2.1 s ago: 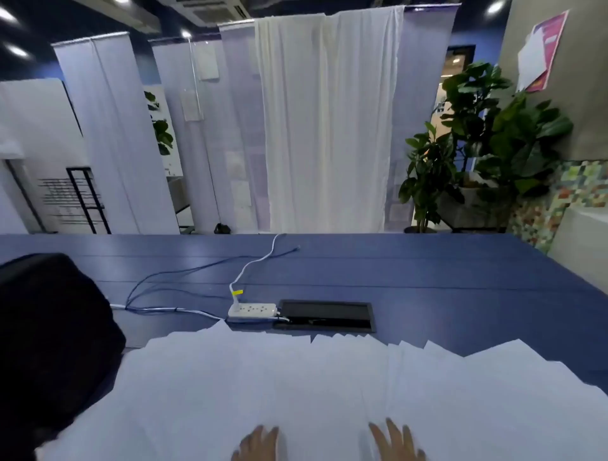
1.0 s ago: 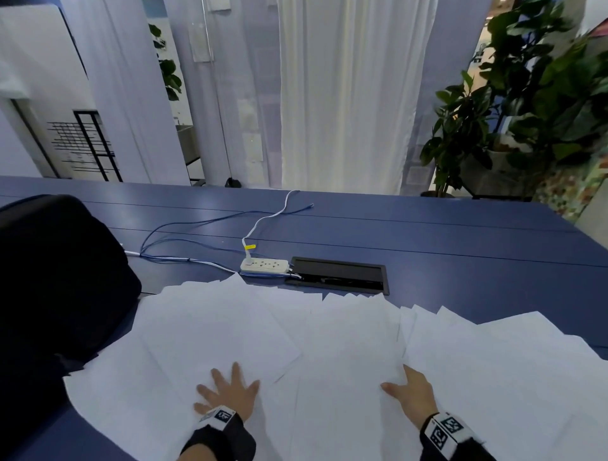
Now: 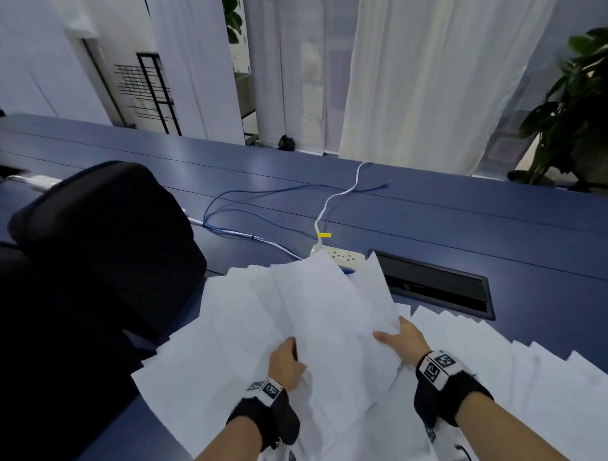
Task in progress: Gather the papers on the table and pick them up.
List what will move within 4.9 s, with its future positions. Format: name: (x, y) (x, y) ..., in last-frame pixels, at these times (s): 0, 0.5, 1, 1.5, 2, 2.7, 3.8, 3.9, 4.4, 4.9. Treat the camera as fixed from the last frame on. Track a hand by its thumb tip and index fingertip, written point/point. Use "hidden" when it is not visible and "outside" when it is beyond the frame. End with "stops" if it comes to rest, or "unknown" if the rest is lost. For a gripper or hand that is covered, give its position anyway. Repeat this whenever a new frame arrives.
stack of white paper sheets: (337, 342) (342, 352) (347, 358) (428, 257) (356, 358) (321, 359) (335, 382) (335, 381) (332, 387) (335, 391)
left hand: (299, 368)/(301, 356) (300, 348)/(279, 328) (316, 370)/(308, 354) (370, 281)/(374, 267) (274, 349)/(248, 338) (291, 334)/(273, 323) (240, 332)/(210, 315) (235, 333)/(212, 316) (224, 332)/(235, 308) (230, 348)/(222, 325)
right hand: (373, 334)/(383, 324) (373, 355)/(375, 345) (367, 379)/(371, 364) (466, 288)/(475, 271) (392, 346)/(393, 338) (348, 373)/(350, 360) (380, 387)/(382, 375) (378, 386)/(381, 376) (380, 383)/(385, 377) (386, 392)/(387, 383)

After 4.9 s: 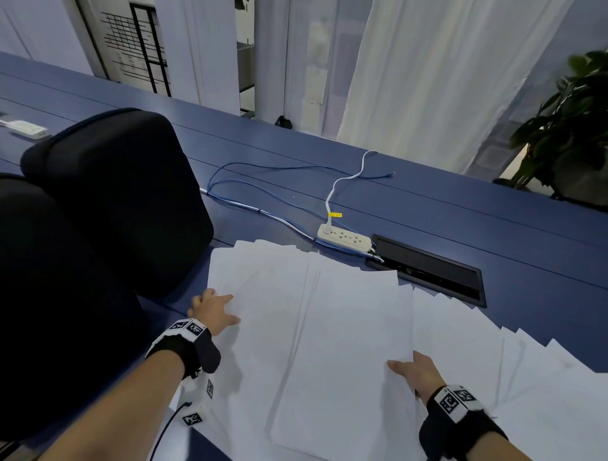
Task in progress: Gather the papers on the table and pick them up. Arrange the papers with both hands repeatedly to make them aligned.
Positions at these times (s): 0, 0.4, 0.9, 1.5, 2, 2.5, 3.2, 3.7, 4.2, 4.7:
stack of white paper sheets: (346, 361) (349, 363) (339, 363) (312, 358) (316, 362) (300, 364) (341, 307) (335, 312) (433, 311) (507, 434)
left hand: (238, 316)/(230, 293) (242, 320)/(235, 297) (252, 310)/(252, 302) (231, 313)/(229, 308) (236, 305)/(261, 312) (280, 362)/(262, 345) (308, 291)/(303, 268) (303, 319)/(297, 289) (398, 308)/(394, 306) (475, 395)/(467, 392)
right hand: (390, 365)/(390, 358) (390, 366)/(390, 358) (389, 352)/(386, 346) (354, 347)/(357, 331) (360, 371)/(357, 352) (323, 375)/(330, 340) (378, 301)/(387, 275) (365, 328)/(369, 308) (478, 324)/(478, 311) outside

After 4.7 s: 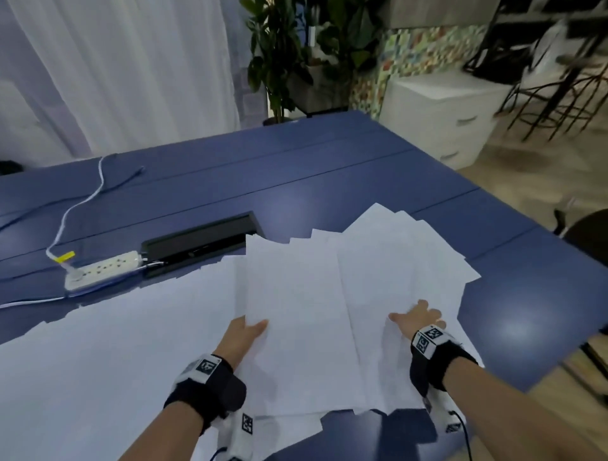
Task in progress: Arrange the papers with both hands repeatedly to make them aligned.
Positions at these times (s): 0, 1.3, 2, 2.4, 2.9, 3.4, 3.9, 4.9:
stack of white paper sheets: (304, 323) (323, 202) (330, 248) (328, 252) (310, 319) (286, 332) (235, 243) (218, 365)
left hand: (266, 320)/(267, 319) (284, 231)/(283, 219) (285, 231)/(274, 216) (284, 250)/(293, 251) (230, 316)/(206, 314) (241, 318)/(231, 312) (194, 280)/(185, 262) (91, 439)/(49, 454)
right hand: (388, 315)/(419, 304) (355, 225)/(361, 205) (370, 221)/(361, 204) (359, 237)/(355, 231) (334, 301)/(337, 300) (318, 298)/(317, 288) (271, 274)/(271, 262) (241, 331)/(240, 330)

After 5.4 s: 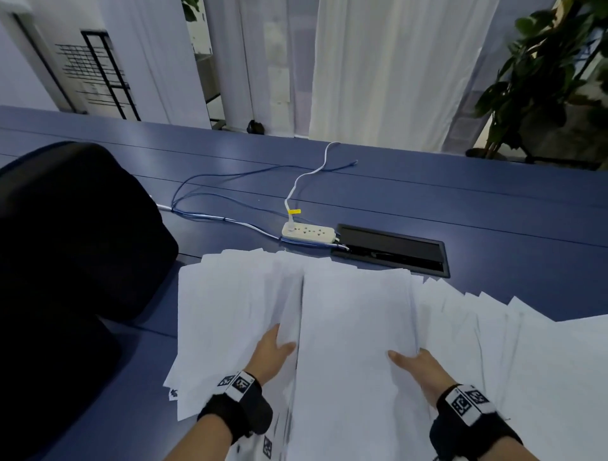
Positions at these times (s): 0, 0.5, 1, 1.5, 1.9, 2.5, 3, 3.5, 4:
stack of white paper sheets: (356, 366) (377, 355) (365, 291) (364, 310) (377, 348) (343, 360) (354, 339) (354, 354) (347, 317)
left hand: (295, 341)/(291, 326) (342, 341)/(344, 328) (321, 275)/(320, 255) (329, 303)/(326, 287) (266, 334)/(245, 321) (298, 333)/(292, 314) (281, 312)/(277, 295) (285, 326)/(253, 296) (287, 297)/(294, 293)
right hand: (387, 353)/(386, 351) (402, 349)/(406, 346) (407, 300)/(408, 281) (390, 331)/(398, 304) (410, 345)/(410, 344) (381, 350)/(383, 348) (398, 342)/(399, 343) (398, 352)/(401, 350) (391, 332)/(389, 334)

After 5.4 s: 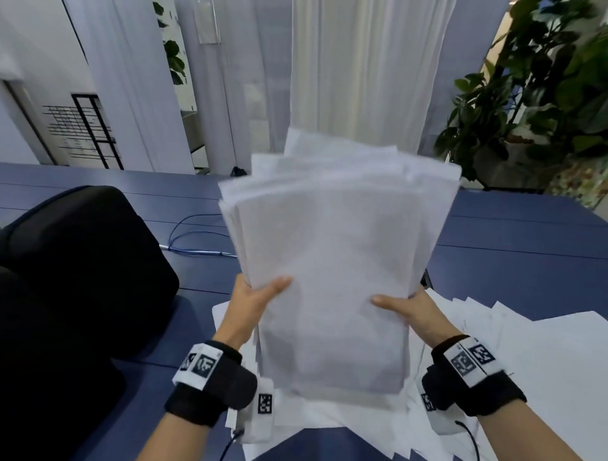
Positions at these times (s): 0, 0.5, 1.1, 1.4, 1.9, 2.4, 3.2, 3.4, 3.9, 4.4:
stack of white paper sheets: (334, 271) (344, 304) (333, 347) (336, 334) (340, 326) (341, 298) (351, 355) (331, 367) (347, 242) (336, 296)
left hand: (294, 280)/(289, 263) (290, 264)/(274, 232) (258, 295)/(274, 291) (295, 316)/(275, 299) (310, 306)/(305, 298) (298, 319)/(301, 308) (266, 320)/(290, 334) (299, 337)/(297, 329) (304, 251)/(301, 236) (302, 278)/(297, 270)
right hand: (368, 304)/(369, 278) (404, 283)/(398, 257) (371, 304)/(378, 302) (384, 284)/(386, 280) (388, 275)/(389, 269) (408, 240)/(406, 236) (390, 287)/(385, 285) (365, 326)/(371, 316) (381, 277)/(378, 263) (369, 294)/(375, 266)

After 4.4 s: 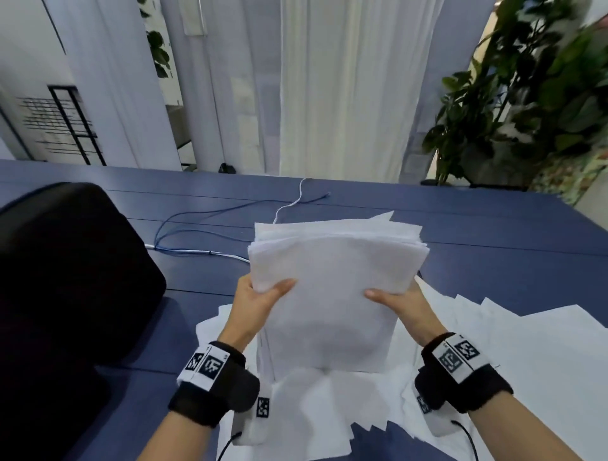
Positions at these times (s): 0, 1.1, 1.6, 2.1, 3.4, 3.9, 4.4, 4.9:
stack of white paper sheets: (331, 297) (328, 306) (338, 328) (384, 268) (343, 266) (347, 292) (349, 313) (377, 338)
left hand: (295, 279)/(291, 271) (274, 228)/(264, 217) (334, 278)/(328, 261) (285, 278)/(279, 277) (293, 250)/(279, 232) (311, 260)/(303, 249) (318, 315)/(315, 304) (298, 301)/(311, 308)
right hand: (364, 294)/(370, 264) (381, 234)/(376, 239) (349, 290)/(344, 262) (448, 254)/(455, 252) (379, 255)/(379, 241) (383, 268)/(388, 256) (378, 315)/(377, 305) (412, 311)/(406, 309)

